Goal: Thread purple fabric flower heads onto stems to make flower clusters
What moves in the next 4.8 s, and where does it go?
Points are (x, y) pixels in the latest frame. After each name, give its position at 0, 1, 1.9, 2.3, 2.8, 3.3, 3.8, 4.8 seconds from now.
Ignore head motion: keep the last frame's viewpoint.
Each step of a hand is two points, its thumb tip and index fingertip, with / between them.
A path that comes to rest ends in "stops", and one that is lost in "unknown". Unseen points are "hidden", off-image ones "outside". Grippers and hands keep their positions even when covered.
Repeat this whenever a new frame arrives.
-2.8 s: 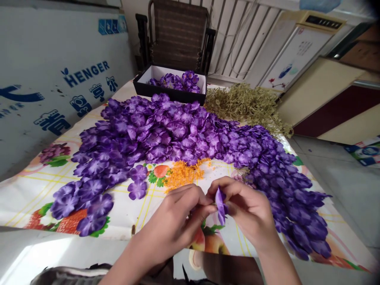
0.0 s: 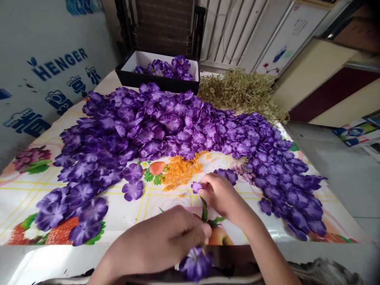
stem sprig with purple flowers: (196, 260) (185, 230) (189, 215) (196, 213) (200, 214) (192, 203) (192, 199) (195, 205)
small purple fabric flower head: (197, 187) (195, 199) (195, 184) (204, 183) (209, 186) (228, 164) (226, 169) (221, 185)
purple fabric flower head: (226, 177) (226, 177) (226, 177) (226, 177) (226, 177) (226, 177) (224, 171) (203, 178)
left hand: (207, 231)/(201, 256) (195, 200)/(193, 211) (195, 185)/(187, 196) (211, 185)/(198, 195) (213, 189)/(203, 199) (196, 176)/(196, 190) (196, 174)/(195, 184) (195, 178)/(192, 193)
right hand: (203, 190)/(203, 192) (207, 172)/(205, 175) (210, 177)/(211, 178) (208, 185)/(211, 185) (210, 184)/(212, 184) (230, 163)/(227, 163) (229, 169)/(225, 171) (218, 182)/(221, 182)

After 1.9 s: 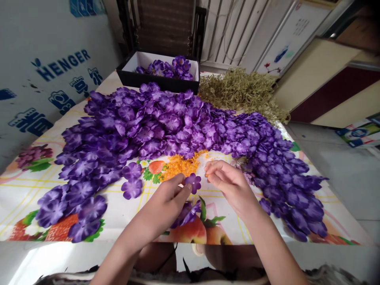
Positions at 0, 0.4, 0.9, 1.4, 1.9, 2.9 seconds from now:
stem sprig with purple flowers: (186, 214) (193, 212) (197, 213) (189, 202) (190, 198) (192, 203)
small purple fabric flower head: (193, 183) (201, 182) (206, 185) (226, 163) (224, 168) (219, 183)
purple fabric flower head: (224, 176) (224, 176) (224, 176) (224, 176) (223, 170) (202, 177)
left hand: (194, 184)/(185, 195) (209, 184)/(195, 194) (211, 188)/(200, 197) (194, 175)/(193, 188) (194, 172)/(193, 183) (193, 177)/(190, 191)
right hand: (208, 176)/(209, 177) (206, 183)/(209, 183) (208, 183)/(210, 183) (228, 162)/(226, 163) (228, 168)/(223, 170) (215, 180)/(218, 181)

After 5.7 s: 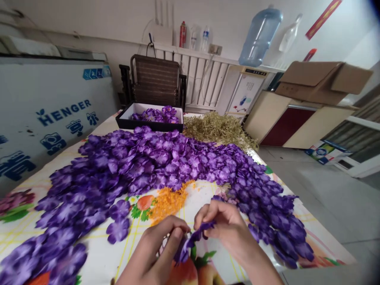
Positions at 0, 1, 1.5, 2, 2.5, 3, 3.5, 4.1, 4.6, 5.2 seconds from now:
stem sprig with purple flowers: hidden (194, 239) (194, 245) (189, 267) (190, 243) (191, 222) (190, 217) (171, 240) (172, 230) (178, 219)
purple fabric flower head: (201, 231) (206, 232) (202, 235) (195, 248) (194, 226) (202, 210) (198, 211) (179, 224) hidden hidden
right hand: (200, 235)/(207, 227) (202, 229)/(202, 238) (199, 236)/(202, 245) (189, 257)/(191, 235) (195, 224)/(198, 225) (201, 206)/(203, 213) (196, 203)/(202, 209) (188, 224)/(183, 211) (166, 249)/(170, 205) (189, 202)/(190, 192)

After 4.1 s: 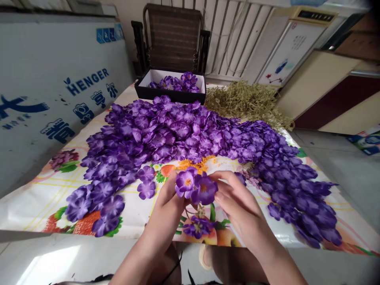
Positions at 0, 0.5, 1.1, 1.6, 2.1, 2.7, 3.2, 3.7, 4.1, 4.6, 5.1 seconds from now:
stem sprig with purple flowers: (197, 202) (197, 193) (202, 185) (203, 190) (202, 193) (203, 179) (205, 174) (202, 180) stops
left hand: (194, 188)/(195, 183) (192, 173)/(191, 175) (204, 182)/(200, 175) (203, 181)/(199, 185) (202, 187)/(200, 194) (201, 180)/(200, 183) (198, 172)/(197, 174) (200, 174)/(199, 181) (200, 172)/(199, 181) (201, 173)/(201, 187) (202, 176)/(203, 185)
right hand: (215, 190)/(209, 178) (192, 208)/(194, 171) (214, 171)/(214, 162) (212, 177)/(202, 180) (203, 196)/(198, 177) (213, 186)/(216, 185) (214, 188)/(211, 177) (209, 181)/(208, 177) (216, 177)/(215, 174) (211, 178)/(209, 177) (204, 183)/(202, 178)

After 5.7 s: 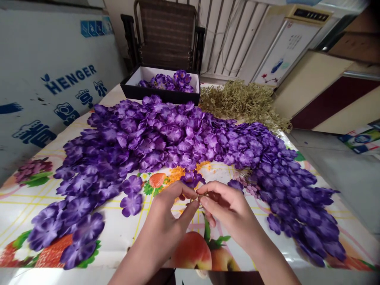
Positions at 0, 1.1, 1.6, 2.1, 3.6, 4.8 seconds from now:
stem sprig with purple flowers: (195, 194) (194, 196) (192, 198) (193, 199) (193, 231) (172, 243)
orange plastic stamen: hidden hidden hidden (171, 182) (189, 199) hidden
left hand: (198, 199)/(199, 204) (181, 182)/(185, 191) (180, 182)/(183, 190) (180, 181)/(182, 189) (203, 197)/(198, 212) (192, 199)/(191, 212)
right hand: (199, 197)/(196, 197) (204, 202)/(205, 185) (199, 204)/(198, 192) (204, 200)/(204, 196) (226, 172)/(221, 170) (226, 156)/(223, 158)

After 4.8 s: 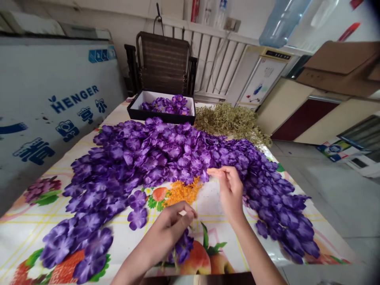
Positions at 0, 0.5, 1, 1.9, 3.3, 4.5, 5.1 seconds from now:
stem sprig with purple flowers: (182, 245) (177, 220) (174, 205) (169, 207) hidden hidden hidden
small purple fabric flower head: hidden (203, 191) (203, 191) (203, 195) (223, 202) hidden (253, 199)
purple fabric flower head: hidden (231, 199) (231, 199) (231, 199) hidden (234, 198) (227, 206)
orange plastic stamen: hidden hidden (232, 184) (256, 202) hidden hidden hidden
left hand: (195, 209)/(195, 220) (200, 191)/(195, 192) (204, 190)/(199, 184) (199, 189)/(197, 190) (220, 207)/(223, 215) (205, 195)/(207, 194) (220, 208)/(219, 213)
right hand: (220, 171)/(218, 173) (223, 159)/(223, 164) (235, 179)/(235, 178) (253, 203)/(255, 203) (224, 207)/(226, 205) (236, 199)/(236, 199) (248, 201)/(253, 199)

